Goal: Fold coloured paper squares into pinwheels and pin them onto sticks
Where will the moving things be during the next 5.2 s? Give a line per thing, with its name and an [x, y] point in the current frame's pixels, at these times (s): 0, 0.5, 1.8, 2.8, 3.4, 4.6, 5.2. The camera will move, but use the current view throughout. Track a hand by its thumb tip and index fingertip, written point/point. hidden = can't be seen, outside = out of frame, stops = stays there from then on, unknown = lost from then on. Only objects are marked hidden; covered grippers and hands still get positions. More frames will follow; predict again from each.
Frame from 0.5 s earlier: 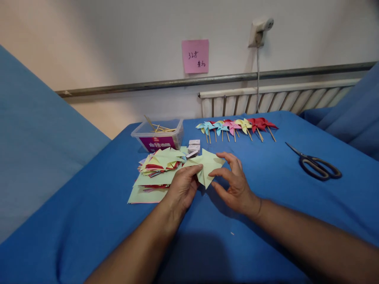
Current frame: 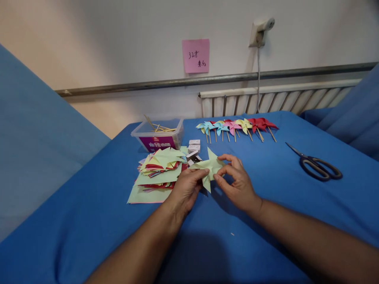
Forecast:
light green paper pinwheel: [211, 168] [212, 169] [212, 172] [215, 185] [218, 168] [211, 168] [213, 168]
left hand: [211, 171]/[212, 168] [215, 173]/[214, 171] [216, 175]/[213, 174] [217, 189]/[217, 185] [218, 172]/[219, 167] [213, 171]/[211, 165] [216, 173]/[215, 166]
right hand: [217, 176]/[218, 179] [218, 174]/[219, 177] [218, 174]/[220, 178] [215, 184]/[214, 172] [220, 166]/[226, 159] [218, 175]/[217, 177] [216, 177]/[219, 179]

